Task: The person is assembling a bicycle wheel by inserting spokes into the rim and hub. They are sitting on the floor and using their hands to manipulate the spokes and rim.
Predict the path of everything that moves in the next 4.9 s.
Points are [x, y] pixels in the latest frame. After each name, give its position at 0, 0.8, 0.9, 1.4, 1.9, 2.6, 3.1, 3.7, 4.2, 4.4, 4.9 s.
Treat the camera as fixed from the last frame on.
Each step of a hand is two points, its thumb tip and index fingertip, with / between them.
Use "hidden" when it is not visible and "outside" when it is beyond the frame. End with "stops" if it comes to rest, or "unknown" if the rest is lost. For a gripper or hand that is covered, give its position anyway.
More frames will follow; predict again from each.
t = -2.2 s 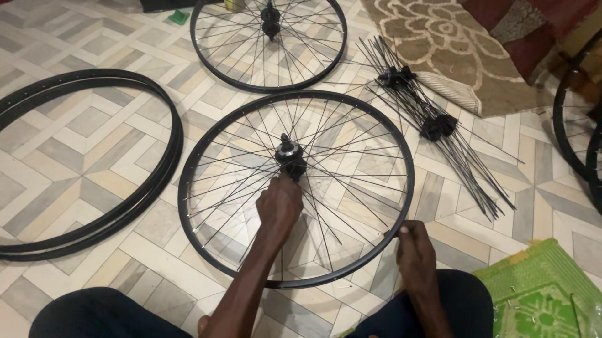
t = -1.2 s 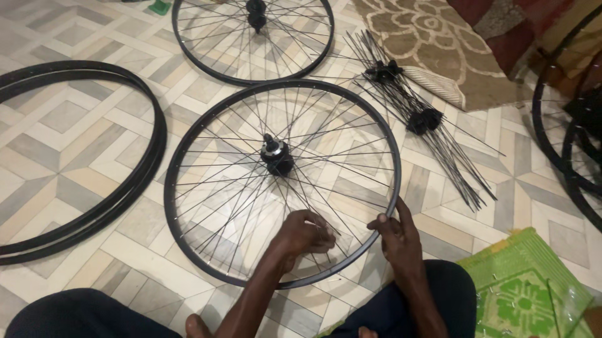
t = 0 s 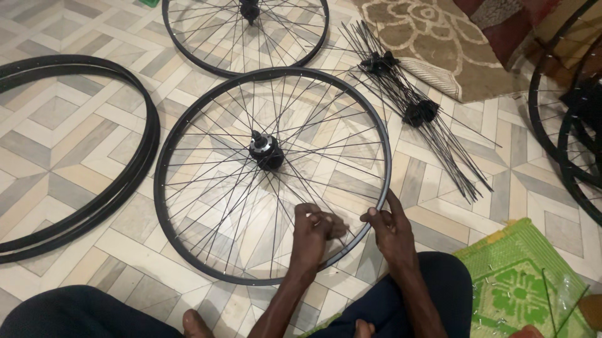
left hand: [327, 219]/[319, 208] [343, 199]/[324, 191] [351, 208]/[348, 204] [372, 204]/[369, 203] [368, 208]/[369, 200] [364, 209]/[366, 198] [366, 209]/[368, 197] [363, 208]/[369, 195] [367, 208]/[371, 196] [367, 209]/[371, 198] [374, 202]/[377, 191]
right hand: [370, 208]/[384, 190] [396, 200]/[384, 186] [402, 199]/[385, 184] [402, 214]/[390, 208] [395, 213]/[391, 212] [376, 226]/[380, 221] [380, 228]/[382, 222] [382, 223]/[384, 219] [383, 221]/[386, 217] [386, 221]/[388, 216] [379, 220]/[380, 210]

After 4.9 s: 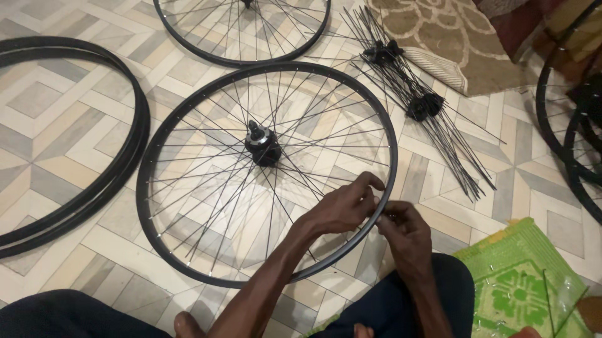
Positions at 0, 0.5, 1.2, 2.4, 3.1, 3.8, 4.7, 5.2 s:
left hand: [375, 200]/[377, 188] [370, 208]/[373, 193] [369, 204]/[372, 187] [369, 200]/[373, 183] [374, 232]/[365, 209] [361, 211]/[367, 201] [362, 214]/[365, 205] [364, 212]/[369, 199]
right hand: [379, 218]/[380, 207] [377, 221]/[374, 216] [376, 221]/[374, 216] [371, 221]/[374, 212] [386, 204]/[384, 200] [374, 225]/[375, 218] stops

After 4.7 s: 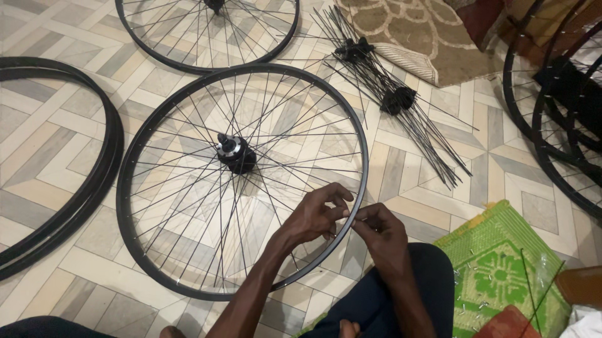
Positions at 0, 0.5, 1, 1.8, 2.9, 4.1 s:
left hand: [345, 211]/[348, 201] [346, 209]/[351, 195] [348, 202]/[350, 191] [347, 202]/[348, 193] [342, 187]/[343, 173] [256, 173]/[255, 170]
right hand: [353, 223]/[357, 219] [354, 222]/[356, 217] [352, 222]/[356, 214] [351, 220]/[351, 217] [390, 212]/[381, 203] [358, 206]/[355, 212]

